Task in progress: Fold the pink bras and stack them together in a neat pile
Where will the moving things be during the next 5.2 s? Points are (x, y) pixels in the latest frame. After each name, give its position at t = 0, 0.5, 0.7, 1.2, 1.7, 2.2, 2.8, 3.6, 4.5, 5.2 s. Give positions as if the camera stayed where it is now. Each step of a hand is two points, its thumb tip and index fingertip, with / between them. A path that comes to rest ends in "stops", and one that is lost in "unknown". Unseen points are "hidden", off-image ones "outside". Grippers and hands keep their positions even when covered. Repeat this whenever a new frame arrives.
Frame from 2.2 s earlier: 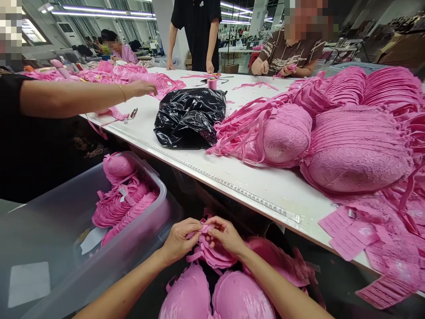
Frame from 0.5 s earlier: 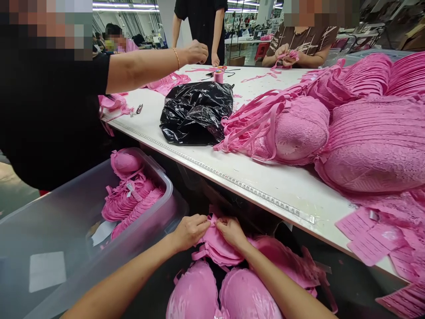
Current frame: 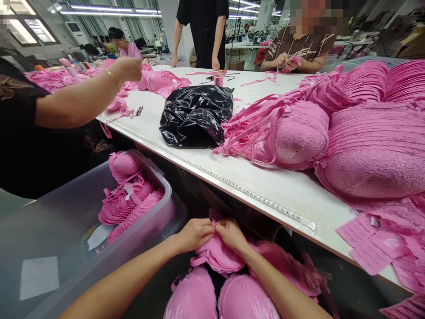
pink lace bra: (220, 253) (224, 254) (225, 253) (228, 252) (224, 258) (223, 259) (219, 258) (222, 259) (221, 262) (222, 262)
left hand: (213, 233)/(215, 236) (216, 232)/(217, 238) (217, 233)/(220, 237) (217, 233)/(218, 235) (217, 237)/(219, 239) (212, 241)/(216, 243) (208, 240)/(212, 244) (202, 244)/(214, 243) (206, 236)/(214, 240) (212, 240)/(212, 241)
right hand: (219, 227)/(223, 233) (220, 227)/(221, 236) (224, 226)/(215, 224) (217, 226)/(212, 228) (223, 233)/(220, 238) (219, 240)/(218, 242) (217, 238)/(215, 241) (215, 234)/(213, 240) (213, 240)/(211, 241) (212, 242)/(209, 242)

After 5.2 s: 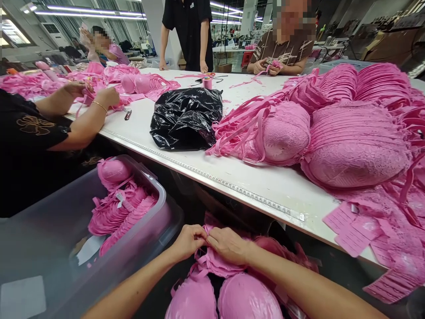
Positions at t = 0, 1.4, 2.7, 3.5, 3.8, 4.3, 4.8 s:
pink lace bra: (221, 263) (228, 258) (227, 264) (227, 265) (226, 263) (225, 266) (222, 270)
left hand: (210, 242)/(210, 243) (210, 245)/(215, 248) (214, 246)/(209, 244) (213, 243)/(207, 243) (212, 241)/(207, 243) (213, 241)/(210, 245) (214, 249)/(212, 253)

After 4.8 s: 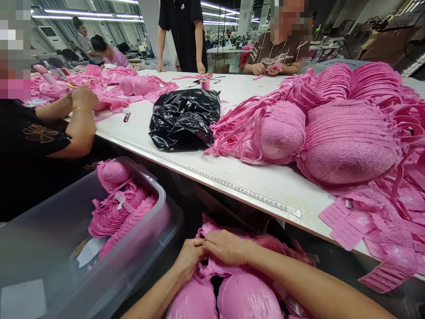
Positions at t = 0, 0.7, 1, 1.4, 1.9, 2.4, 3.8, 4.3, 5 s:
pink lace bra: (222, 268) (223, 265) (217, 250) (219, 247) (219, 249) (223, 248) stops
left hand: (214, 247)/(212, 251) (214, 247)/(212, 243) (215, 244)/(214, 241) (216, 244)/(210, 245) (217, 241)/(214, 245) (209, 237)/(207, 242) (221, 249)/(219, 245) (219, 255)/(219, 247) unknown
right hand: (207, 249)/(207, 250) (209, 244)/(210, 247) (223, 250)/(220, 250) (223, 253)/(217, 234) (224, 252)/(215, 234) (238, 243)/(232, 231) (241, 252)/(226, 234) (237, 244)/(232, 246) (237, 251)/(232, 255)

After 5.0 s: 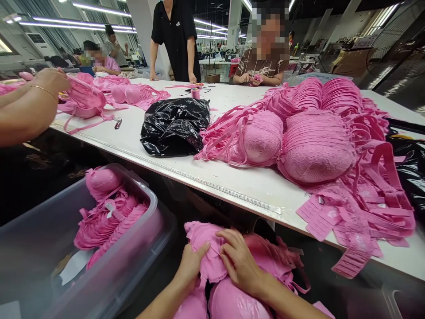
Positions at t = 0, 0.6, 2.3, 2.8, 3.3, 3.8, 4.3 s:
pink lace bra: (211, 248) (213, 245) (218, 250) (220, 252) (218, 249) stops
right hand: (226, 251)/(221, 256) (224, 254)/(220, 255) (234, 246)/(232, 248) (235, 246)/(235, 250) (232, 237)/(229, 235) (233, 238)/(223, 228) (233, 238)/(227, 221)

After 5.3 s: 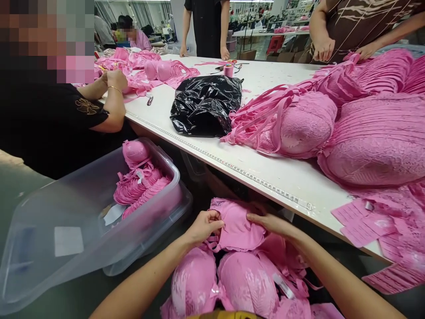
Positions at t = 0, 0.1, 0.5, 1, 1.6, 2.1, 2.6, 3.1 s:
pink lace bra: (237, 225) (236, 225) (232, 219) (230, 217) (231, 215) (234, 217) (232, 225) (233, 226)
left hand: (228, 225)/(221, 226) (227, 224)/(220, 225) (227, 224)/(222, 227) (226, 226)/(223, 230) (225, 225)/(222, 230) (224, 222)/(219, 227) (228, 215)/(223, 220) (232, 219)/(231, 215)

